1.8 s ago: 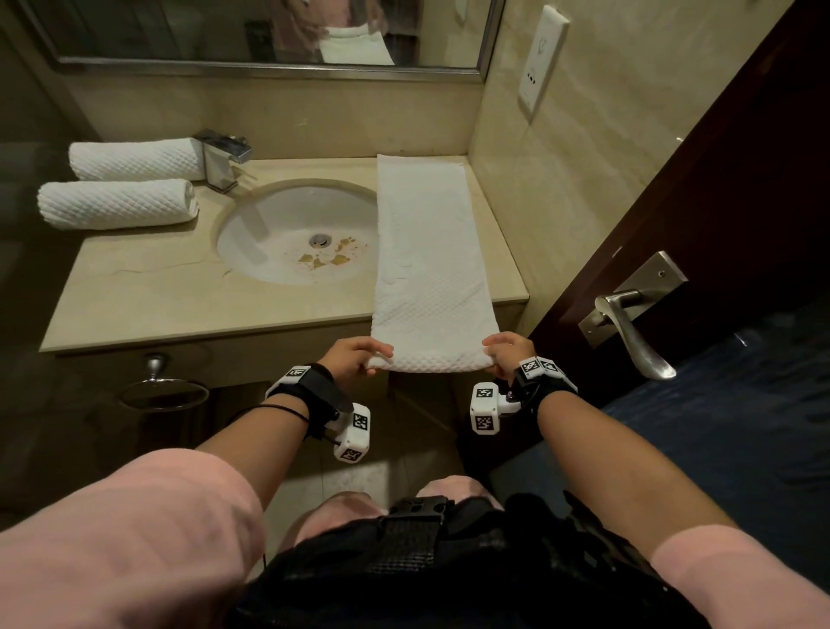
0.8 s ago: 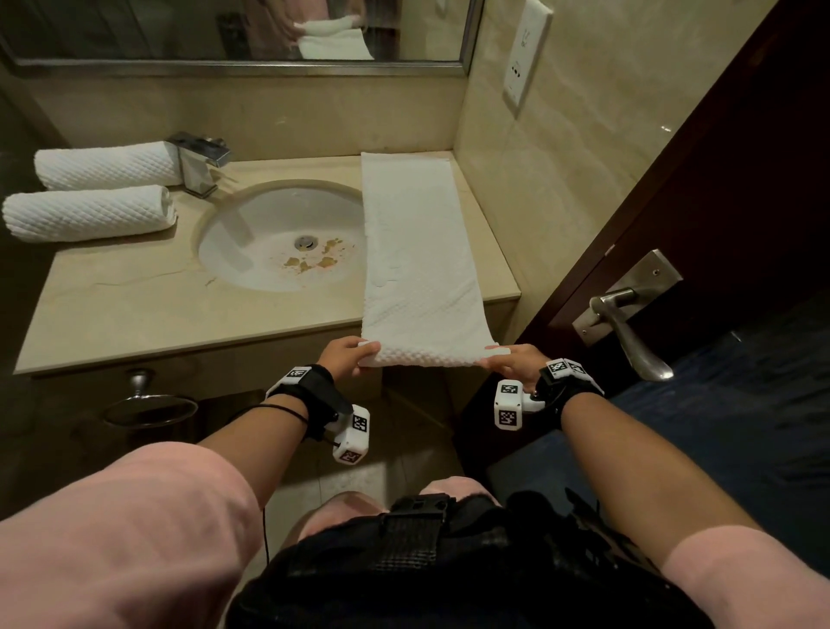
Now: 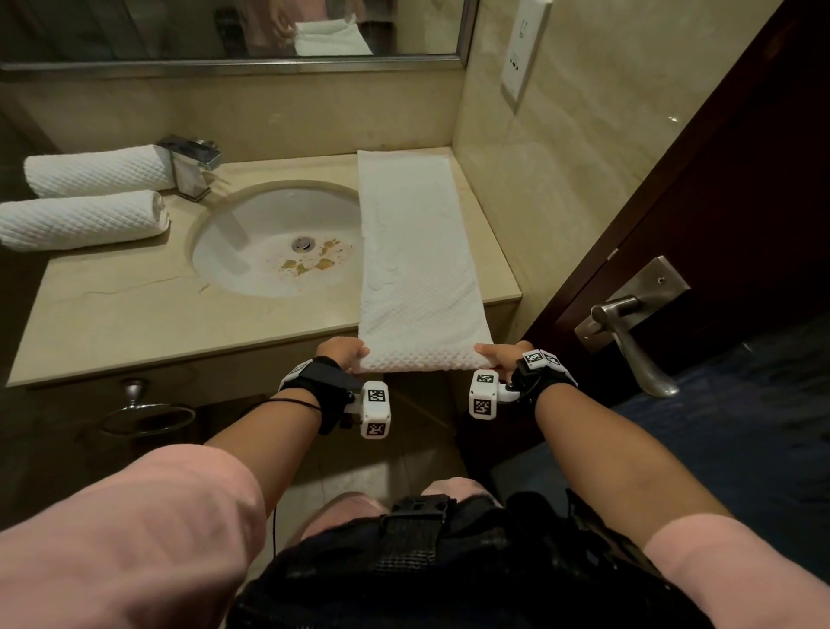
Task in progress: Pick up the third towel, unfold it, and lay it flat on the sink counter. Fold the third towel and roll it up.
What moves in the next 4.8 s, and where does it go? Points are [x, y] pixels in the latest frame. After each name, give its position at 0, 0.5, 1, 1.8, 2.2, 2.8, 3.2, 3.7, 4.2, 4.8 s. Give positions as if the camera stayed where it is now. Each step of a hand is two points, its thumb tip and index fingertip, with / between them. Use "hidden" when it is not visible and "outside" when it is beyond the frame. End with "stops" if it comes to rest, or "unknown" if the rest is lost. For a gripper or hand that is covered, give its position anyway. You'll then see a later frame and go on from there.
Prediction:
white textured towel: [416, 263] [418, 262] [418, 260] [413, 250] [411, 246] [412, 241] [415, 240] stops
left hand: [368, 350]/[366, 345] [368, 353]/[386, 352] [378, 375]/[387, 350] [374, 332]/[373, 334] [372, 321]/[366, 333] [382, 326]/[372, 323] [383, 327]/[375, 319] [379, 313]/[370, 318] [374, 301]/[360, 318] [397, 296]/[385, 288]
right hand: [475, 348]/[492, 359] [480, 341]/[483, 344] [479, 336]/[483, 345] [474, 327]/[483, 338] [468, 322]/[476, 334] [468, 317]/[475, 319] [472, 313]/[475, 331] [463, 325]/[469, 328] [466, 299]/[475, 320] [456, 320]/[474, 320]

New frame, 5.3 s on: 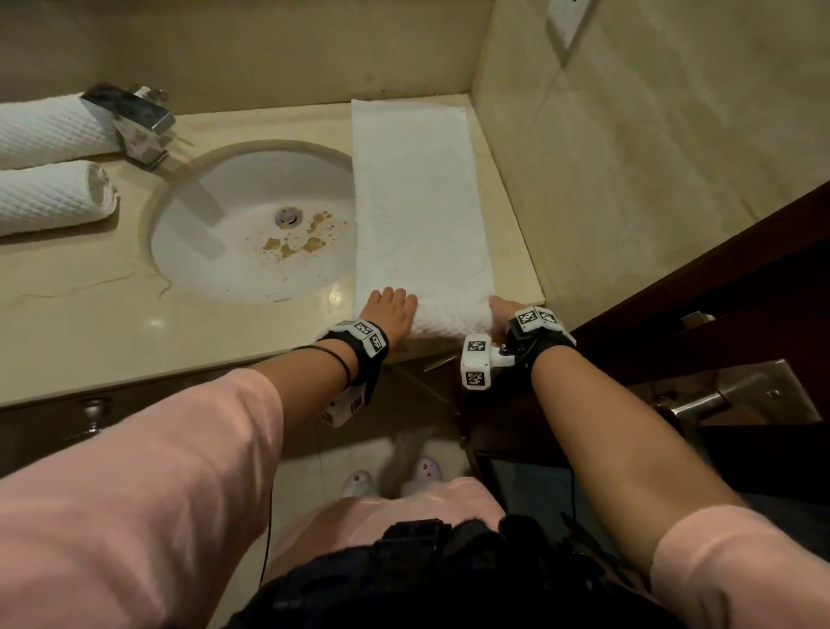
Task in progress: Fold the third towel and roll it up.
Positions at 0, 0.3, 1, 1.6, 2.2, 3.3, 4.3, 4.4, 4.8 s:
white textured towel: [420, 223] [420, 220] [419, 214] [422, 213] [417, 206] [419, 199] stops
left hand: [403, 336]/[405, 303] [401, 335]/[402, 300] [388, 314]/[399, 305] [413, 338]/[404, 285] [426, 306]/[408, 272] [407, 278]/[413, 252] [407, 269]/[408, 250] [406, 269]/[411, 246] [430, 273]/[413, 242]
right hand: [484, 304]/[487, 312] [456, 318]/[469, 288] [452, 309]/[451, 287] [439, 314]/[449, 282] [436, 308]/[444, 273] [435, 278]/[435, 262] [440, 283]/[449, 248] [441, 279]/[450, 245] [436, 280]/[445, 239]

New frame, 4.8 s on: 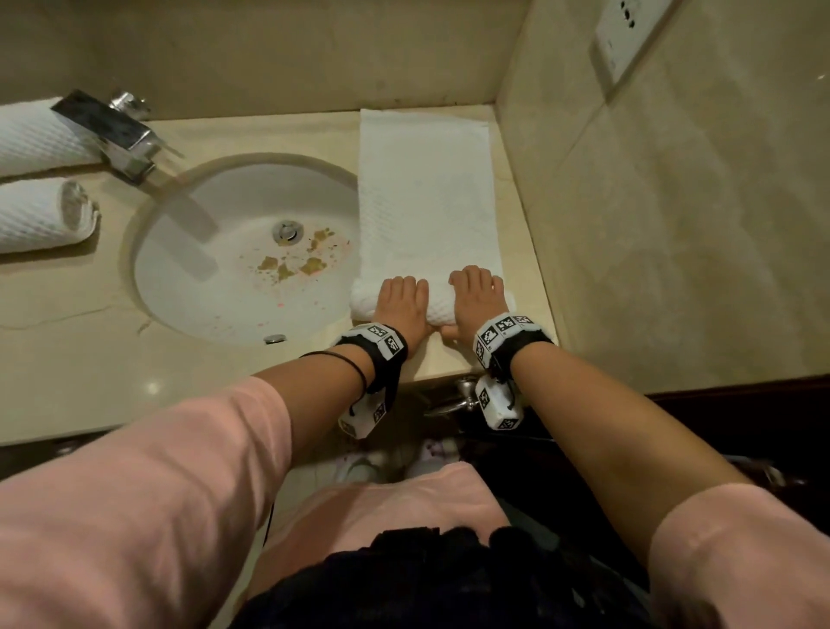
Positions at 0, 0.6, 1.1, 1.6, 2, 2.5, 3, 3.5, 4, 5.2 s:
white textured towel: [429, 230] [430, 227] [429, 221] [427, 214] [426, 209] [425, 209] [426, 206] [425, 202] [424, 195] [424, 179]
left hand: [436, 320]/[419, 284] [443, 310]/[415, 275] [415, 289]/[416, 280] [426, 285]/[420, 259] [430, 277]/[417, 262] [417, 277]/[424, 227] [425, 275]/[423, 232] [425, 265]/[422, 222] [429, 265]/[428, 210] [434, 231]/[432, 180]
right hand: [443, 327]/[455, 281] [459, 318]/[451, 282] [431, 292]/[442, 268] [449, 297]/[452, 259] [427, 288]/[450, 249] [429, 276]/[447, 237] [435, 284]/[446, 237] [426, 268]/[447, 224] [442, 265]/[447, 223] [443, 223]/[448, 194]

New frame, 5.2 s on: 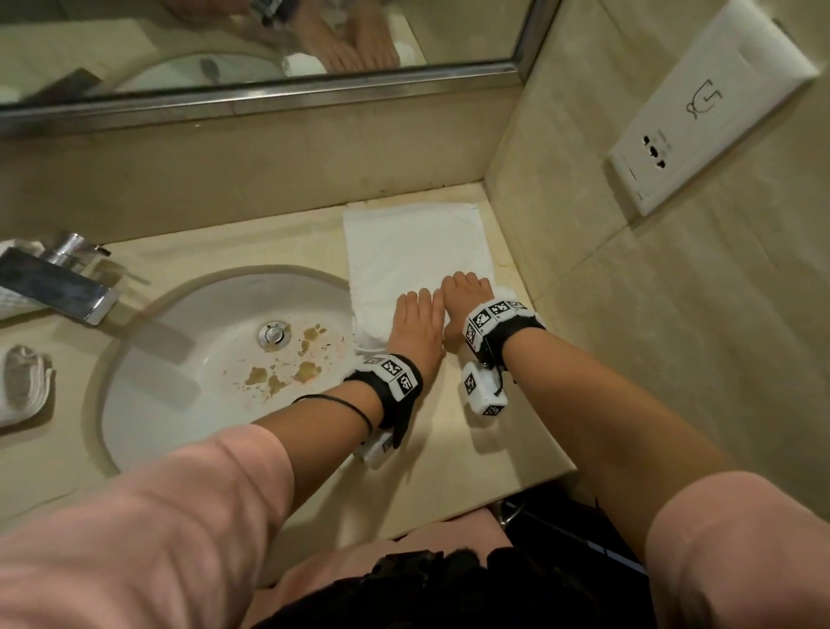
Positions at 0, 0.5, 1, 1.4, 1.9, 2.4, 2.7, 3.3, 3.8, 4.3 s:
white textured towel: [424, 283] [426, 275] [424, 269] [421, 264] [424, 258] [423, 253] [422, 254] [421, 245] stops
left hand: [441, 339]/[434, 287] [442, 337]/[424, 292] [444, 322]/[428, 275] [427, 312]/[420, 282] [437, 295]/[421, 258] [443, 284]/[427, 246] [420, 288]/[418, 237] [423, 286]/[411, 244] [431, 275]/[408, 235] [412, 268]/[409, 226]
right hand: [450, 328]/[450, 292] [445, 329]/[446, 286] [448, 326]/[446, 274] [441, 301]/[446, 268] [453, 307]/[443, 256] [447, 294]/[435, 251] [443, 291]/[433, 245] [435, 262]/[434, 231] [446, 284]/[431, 228] [441, 271]/[428, 226]

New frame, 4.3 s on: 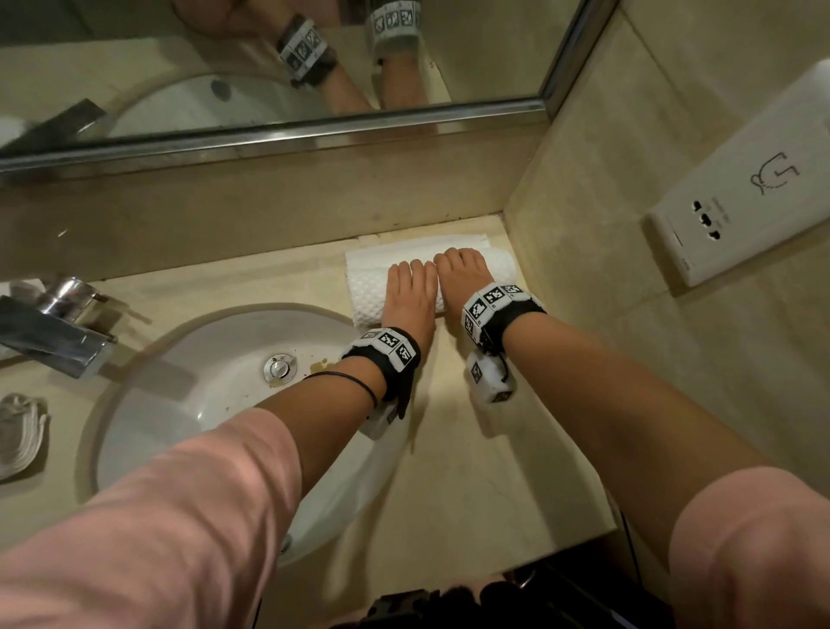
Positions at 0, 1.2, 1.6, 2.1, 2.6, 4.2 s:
white textured towel: [434, 280] [427, 262] [424, 253] [424, 247] stops
left hand: [426, 310]/[424, 267] [413, 294]/[417, 243] [414, 282]/[415, 231] [403, 260]/[409, 220] [398, 233]/[403, 220] [375, 228]/[351, 244]
right hand: [455, 313]/[443, 265] [438, 274]/[438, 241] [425, 280]/[433, 228] [416, 272]/[424, 218] [457, 220]/[462, 217] [458, 217]/[459, 225]

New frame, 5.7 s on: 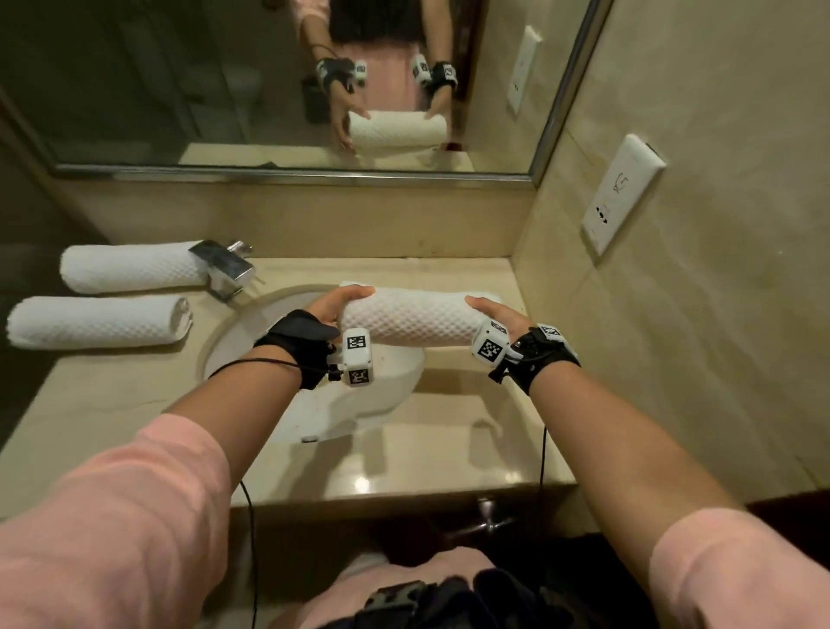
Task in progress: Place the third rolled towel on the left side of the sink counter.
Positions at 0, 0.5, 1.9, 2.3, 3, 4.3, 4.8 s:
white textured towel: [418, 316] [337, 383] [97, 367] [88, 363] [75, 373] [92, 368] [73, 345]
left hand: [374, 292]/[370, 304] [283, 366]/[291, 370] [36, 353]/[50, 364] [16, 344]/[34, 358] [24, 353]/[45, 371] [26, 349]/[44, 369] [21, 318]/[43, 339]
right hand: [469, 301]/[465, 306] [395, 365]/[393, 370] [135, 352]/[148, 365] [125, 352]/[177, 365] [105, 354]/[145, 371] [149, 376]/[199, 375] [129, 346]/[161, 349]

